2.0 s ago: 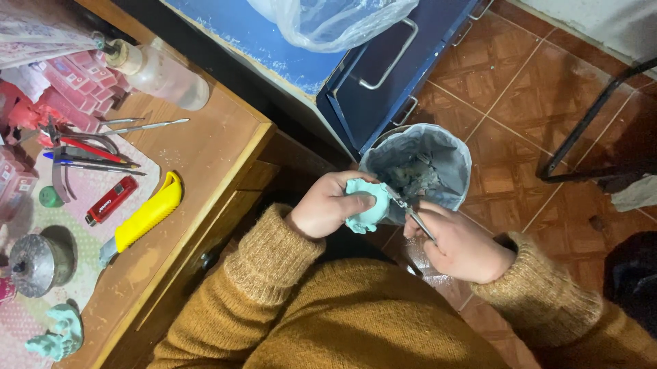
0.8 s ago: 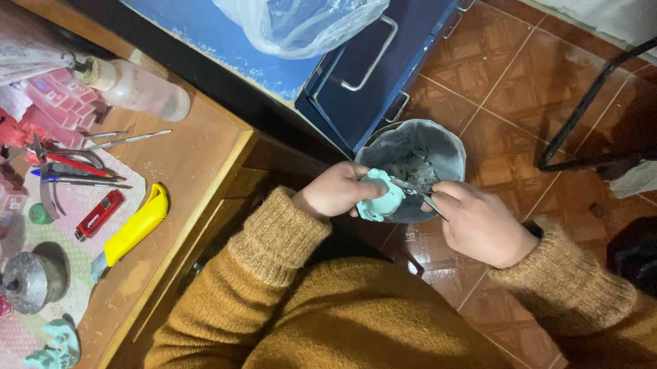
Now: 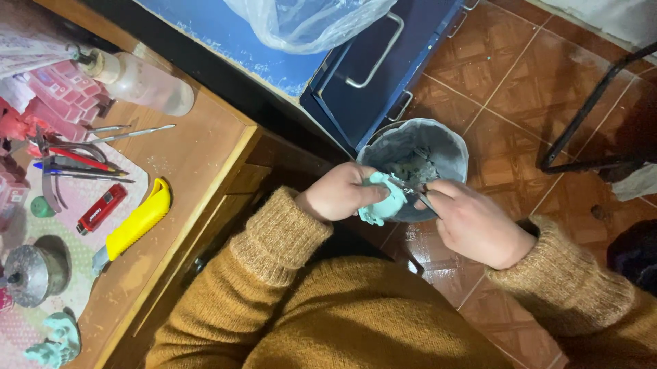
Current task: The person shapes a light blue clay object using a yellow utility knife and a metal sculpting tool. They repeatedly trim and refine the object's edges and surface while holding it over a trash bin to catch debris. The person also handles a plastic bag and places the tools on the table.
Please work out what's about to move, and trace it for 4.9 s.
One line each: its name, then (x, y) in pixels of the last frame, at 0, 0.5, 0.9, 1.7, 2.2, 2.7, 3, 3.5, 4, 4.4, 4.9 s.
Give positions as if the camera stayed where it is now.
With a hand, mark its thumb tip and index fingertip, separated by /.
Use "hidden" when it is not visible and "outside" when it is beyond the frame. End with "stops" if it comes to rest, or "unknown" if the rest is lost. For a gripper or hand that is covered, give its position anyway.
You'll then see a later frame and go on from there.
light blue clay-like dental cast: (382, 199) (383, 205) (385, 197) (386, 189) hidden hidden hidden (384, 194) (331, 177) (179, 150) (172, 153)
metal cutting pliers: (417, 194) (414, 201) (419, 197) (424, 200) (433, 184) (441, 177) (444, 177) (444, 178) (445, 81) outside hidden
left hand: (387, 193)/(393, 195) (389, 200)/(390, 202) (388, 194)/(391, 197) (387, 181)/(395, 183) (393, 177)/(394, 166) (403, 189)/(412, 175) (402, 195)/(421, 175) (386, 192)/(392, 180) (320, 161)/(323, 155) (160, 144)/(147, 116) (131, 163)/(127, 134)
right hand: (441, 219)/(424, 205) (440, 226)/(421, 211) (453, 224)/(420, 207) (436, 235)/(407, 198) (461, 210)/(442, 188) (466, 191)/(457, 161) (467, 191)/(460, 163) (471, 192)/(458, 169) (452, 192)/(450, 177) outside outside

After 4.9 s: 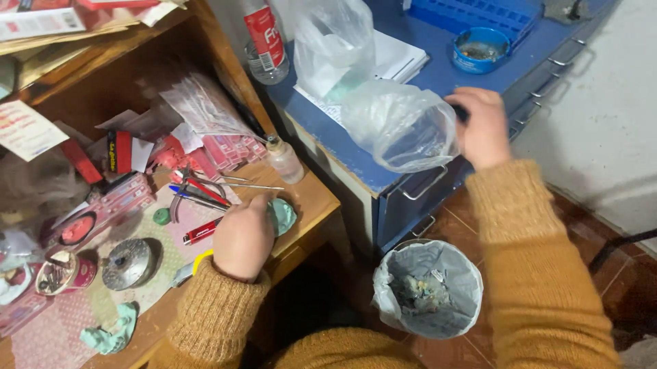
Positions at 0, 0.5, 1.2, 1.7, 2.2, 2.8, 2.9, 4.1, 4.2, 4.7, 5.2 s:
clear plastic bag: (400, 125) (415, 107) (482, 261) (466, 257) (476, 247) (452, 243) (447, 247) (453, 235) (458, 233) (297, 328) outside
white slip of paper: hidden hidden (432, 263) (442, 247) (492, 272) (492, 282) (494, 278) (535, 312) (516, 296) (360, 349) outside
left hand: (262, 214)/(268, 196) (281, 228)/(288, 203) (400, 238)/(396, 229) (416, 240)/(402, 245) (461, 235)/(465, 226) (455, 219)/(458, 215) (454, 215)/(454, 213) (377, 241)/(374, 194) (377, 250)/(379, 204) (258, 357)/(261, 336) outside
right hand: (450, 112)/(455, 105) (381, 139)/(395, 140) (483, 257)/(431, 234) (445, 254)/(444, 223) (500, 279)/(496, 264) (495, 284)/(500, 282) (494, 284)/(501, 281) (549, 266)/(492, 265) (500, 273)/(487, 274) outside outside

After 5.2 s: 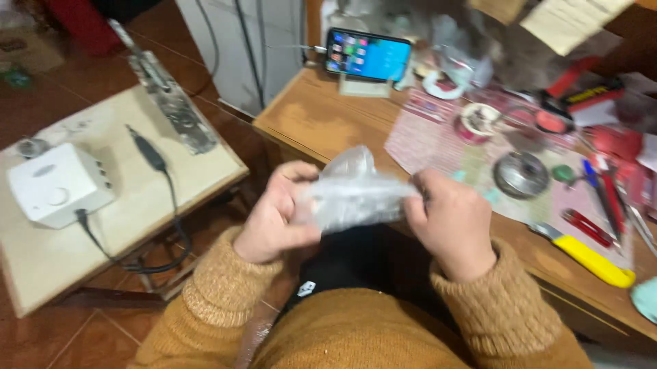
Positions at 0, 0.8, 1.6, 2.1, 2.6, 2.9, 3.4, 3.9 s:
light blue clay-like dental cast: (646, 300) (646, 300) (646, 300) (646, 300) (556, 315) (485, 270) (592, 340) outside
yellow utility knife: (587, 257) (587, 257) (587, 257) (587, 257) (587, 257) (559, 248) outside outside
clear plastic bag: (354, 195) (337, 104) (322, 111) (327, 127) (327, 127) (327, 127) (327, 127) hidden
white slip of paper: (502, 319) (288, 124) hidden hidden (514, 294) hidden hidden hidden
left hand: (312, 226)/(319, 195) (291, 137)/(292, 102) (301, 150)/(299, 108) (317, 182)/(312, 151) (539, 322)/(557, 262) (516, 279)/(521, 255) (626, 356)/outside outside
right hand: (411, 194)/(418, 186) (307, 139)/(298, 126) (316, 150)/(310, 141) (645, 289)/outside (595, 341)/(614, 320) (578, 290)/(589, 249) outside outside

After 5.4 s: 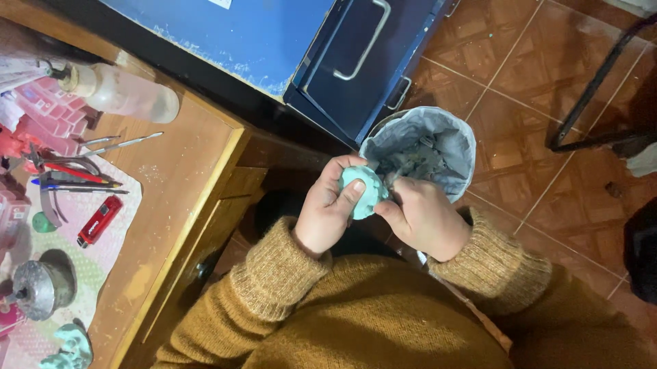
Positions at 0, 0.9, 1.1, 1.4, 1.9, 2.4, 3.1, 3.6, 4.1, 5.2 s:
light blue clay-like dental cast: (362, 192) (356, 186) (353, 186) (350, 182) (358, 187) (351, 182) (362, 209) (357, 196) (364, 203) (356, 187)
left hand: (362, 183)/(365, 165) (355, 177)/(355, 161) (352, 174)/(354, 163) (349, 172)/(350, 163) (355, 175)/(359, 164) (352, 171)/(355, 161) (366, 203)/(372, 181) (357, 185)/(365, 170) (365, 190)/(371, 179) (357, 187)/(359, 161)
right hand: (373, 206)/(387, 187) (369, 196)/(385, 184) (366, 191)/(382, 188) (366, 184)/(378, 186) (369, 193)/(391, 178) (366, 191)/(386, 180) (389, 213)/(377, 193) (377, 192)/(378, 196) (377, 243)/(383, 179) (383, 202)/(387, 184)

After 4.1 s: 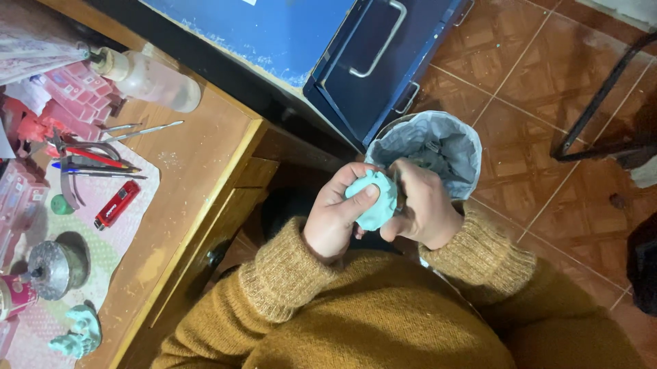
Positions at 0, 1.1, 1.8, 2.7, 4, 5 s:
light blue clay-like dental cast: (372, 200) (364, 184) (365, 196) (352, 186) (366, 198) (370, 198)
left hand: (373, 187)/(379, 177) (366, 183)/(368, 159) (367, 191)/(372, 171) (353, 179)/(354, 160) (378, 233)/(366, 173) (380, 235)/(376, 165)
right hand: (385, 238)/(390, 177) (390, 198)/(394, 183) (378, 230)/(378, 185) (366, 200)/(386, 183) (392, 189)/(390, 172) (391, 235)/(397, 166)

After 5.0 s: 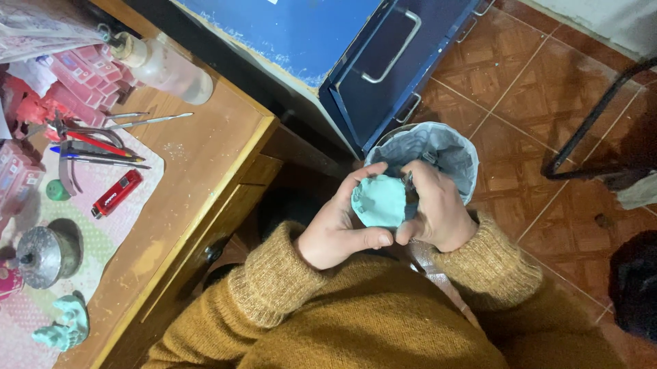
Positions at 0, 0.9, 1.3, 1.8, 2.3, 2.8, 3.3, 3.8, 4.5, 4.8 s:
light blue clay-like dental cast: (380, 202) (372, 197) (373, 197) (372, 200) (376, 206) (375, 218) (365, 202) (369, 207) (375, 230) (375, 218)
yellow utility knife: (410, 184) hidden hidden (405, 196) (402, 206) (406, 201) hidden hidden hidden hidden
left hand: (389, 239)/(387, 169) (389, 218)/(373, 177) (390, 221)/(371, 177) (388, 241)/(374, 172) (389, 244)/(386, 181) (381, 261)/(389, 183) (381, 237)/(371, 171) (380, 244)/(380, 173) (381, 264)/(385, 203) (384, 259)/(382, 194)
right hand: (400, 240)/(406, 173) (395, 211)/(380, 196) (387, 207)/(382, 201) (392, 217)/(404, 187) (385, 231)/(404, 203) (393, 258)/(402, 189) (383, 221)/(389, 193) (392, 222)/(388, 201) (395, 222)/(392, 206) (405, 217)/(409, 211)

